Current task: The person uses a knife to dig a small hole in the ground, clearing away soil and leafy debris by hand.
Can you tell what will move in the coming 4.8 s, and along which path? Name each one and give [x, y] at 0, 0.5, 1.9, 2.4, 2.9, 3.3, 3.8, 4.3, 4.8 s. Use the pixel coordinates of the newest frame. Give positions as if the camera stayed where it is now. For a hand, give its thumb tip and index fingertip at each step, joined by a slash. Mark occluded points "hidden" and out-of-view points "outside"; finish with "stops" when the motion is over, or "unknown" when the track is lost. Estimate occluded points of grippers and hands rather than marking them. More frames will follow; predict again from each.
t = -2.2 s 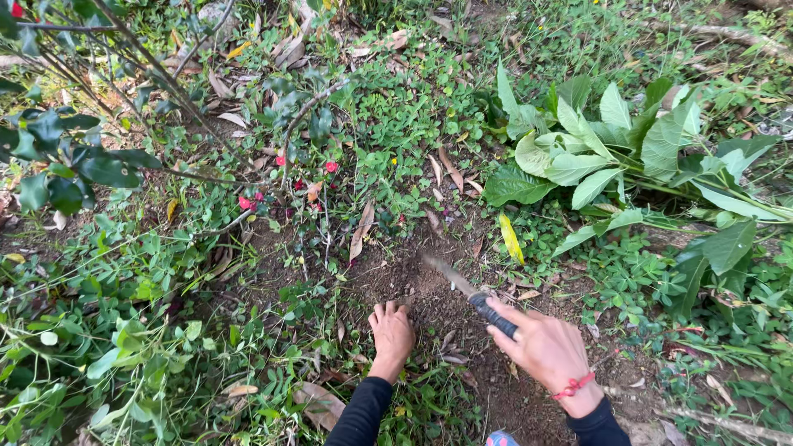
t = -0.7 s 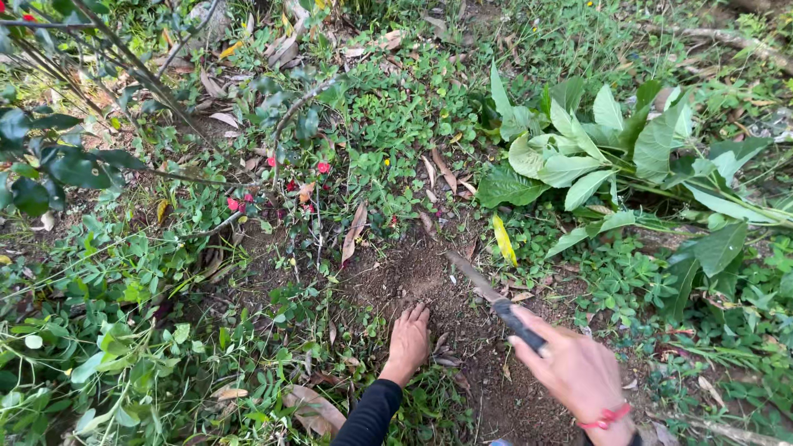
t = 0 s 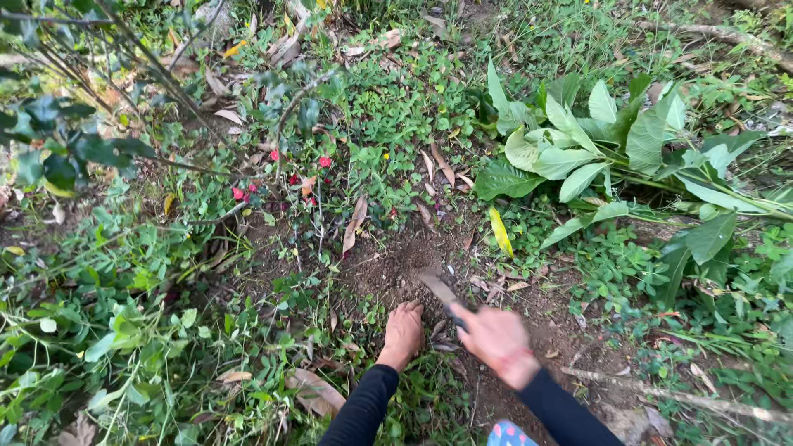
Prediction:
knife with black-wrapped wooden handle: [451, 306] [456, 274] [445, 291] [451, 281] [431, 243] [439, 223] [483, 265] [452, 281] [460, 305]
left hand: [414, 322]/[419, 308] [415, 330]/[421, 309] [418, 329]/[418, 311] [411, 268]/[411, 265] [434, 259]/[419, 249] [444, 244]/[429, 223] [407, 242]/[412, 229] [398, 259]/[400, 255] [397, 262]/[397, 256]
right hand: [459, 329]/[454, 305] [467, 287]/[471, 269] [446, 308]/[447, 288] [463, 279]/[467, 279] [429, 224]/[427, 209] [442, 191]/[491, 170] [516, 252]/[514, 260] [475, 279]/[485, 281] [497, 302]/[495, 306]

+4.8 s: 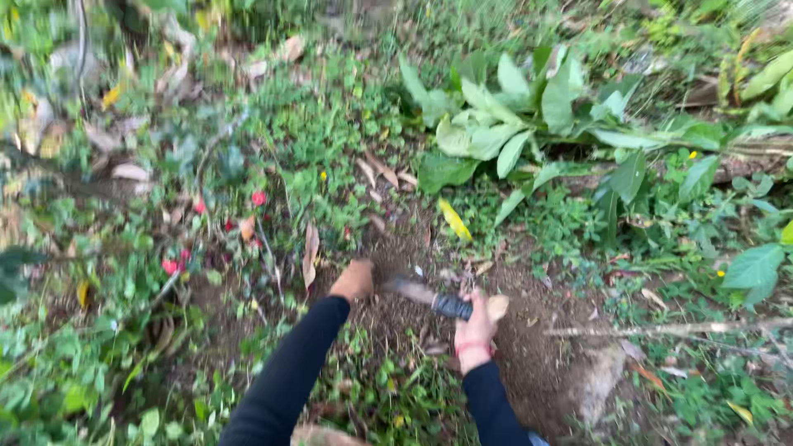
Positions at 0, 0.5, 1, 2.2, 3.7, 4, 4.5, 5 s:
knife with black-wrapped wooden handle: [444, 302] [463, 278] [429, 299] [447, 295] [442, 295] [434, 291] [444, 288] [443, 295]
right hand: [477, 289]/[476, 293] [478, 291]/[480, 288] [444, 306]/[450, 302] [473, 290]/[469, 287] [468, 294]/[465, 287] [445, 308]/[447, 300] [465, 300]/[463, 319] [467, 295]/[462, 291]

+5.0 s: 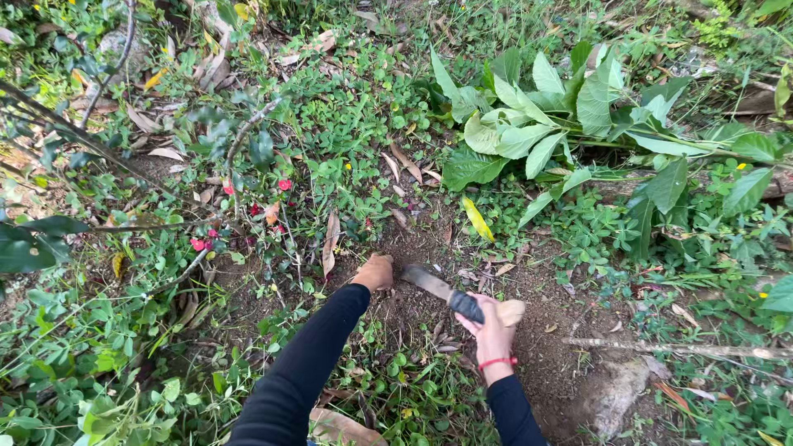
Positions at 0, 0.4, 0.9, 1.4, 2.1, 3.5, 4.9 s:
knife with black-wrapped wooden handle: [457, 300] [439, 302] [460, 288] [455, 302] [456, 303] [453, 296] [453, 292]
right hand: [482, 301]/[476, 297] [445, 314]/[446, 305] [474, 311]/[475, 302] [481, 302]/[473, 297] [481, 305]/[474, 299] [469, 295]/[467, 289] [466, 284]/[475, 285]

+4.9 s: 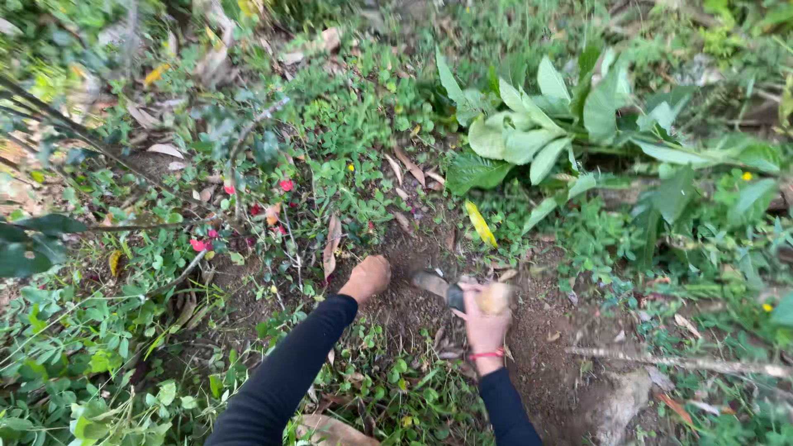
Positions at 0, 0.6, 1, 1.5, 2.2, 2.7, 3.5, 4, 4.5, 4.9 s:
right hand: [467, 287]/[476, 288] [451, 289]/[453, 285] [473, 300]/[468, 293] [485, 306]/[476, 302] [482, 306]/[475, 302] [480, 291]/[484, 291] [487, 291]/[477, 287] [452, 295]/[450, 293] [467, 303]/[463, 300] [470, 297]/[470, 293]

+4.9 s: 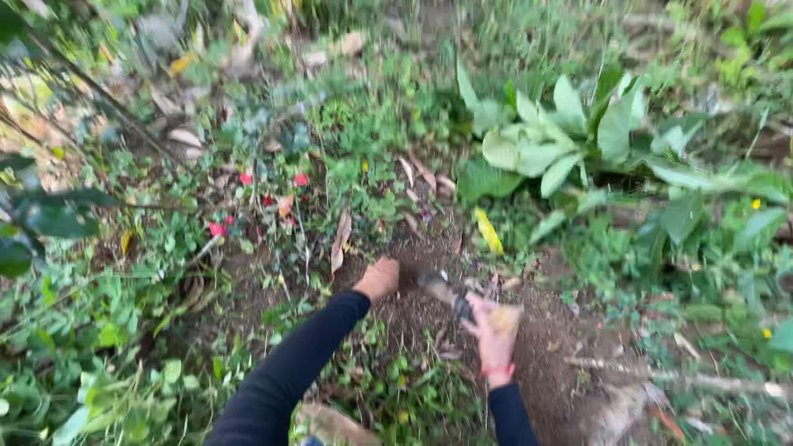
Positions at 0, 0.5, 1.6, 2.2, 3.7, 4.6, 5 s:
knife with black-wrapped wooden handle: [461, 305] [477, 304] [458, 279] [464, 284] [470, 311] [475, 299] [475, 293]
left hand: [392, 292]/[391, 283] [385, 290]/[383, 286] [392, 297]/[393, 282] [395, 305]/[396, 280] stops
right hand: [480, 311]/[481, 307] [498, 328]/[497, 320] [465, 276]/[483, 266] [482, 288]/[486, 294] [504, 299]/[509, 307] [508, 293]/[512, 300] [502, 277]/[505, 282]

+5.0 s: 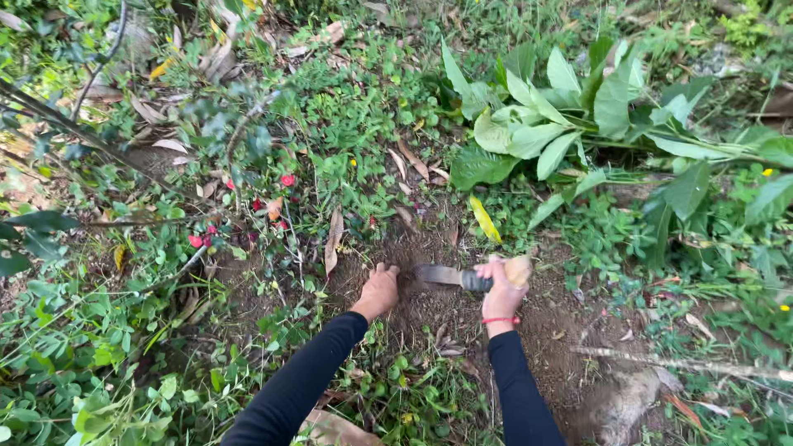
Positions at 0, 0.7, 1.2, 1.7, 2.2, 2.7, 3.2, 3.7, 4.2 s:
knife with black-wrapped wooden handle: [468, 279] [498, 265] [465, 288] [464, 277] [477, 279] [466, 297] [455, 279] [461, 284] [472, 289]
left hand: [389, 295]/[395, 276] [392, 271]/[398, 263] [391, 281]/[397, 271] [390, 276]/[389, 271] [387, 287]/[387, 280] [395, 290]/[392, 283] [390, 287]/[389, 290] [398, 299]/[396, 298] [394, 304]/[400, 291]
right hand: [494, 261]/[498, 266] [532, 259]/[543, 265] [504, 272]/[504, 276] [488, 260]/[492, 262] [512, 274]/[521, 276] [508, 283]/[508, 288] [473, 262]/[476, 268] [499, 271]/[501, 278] [514, 272]/[510, 280]

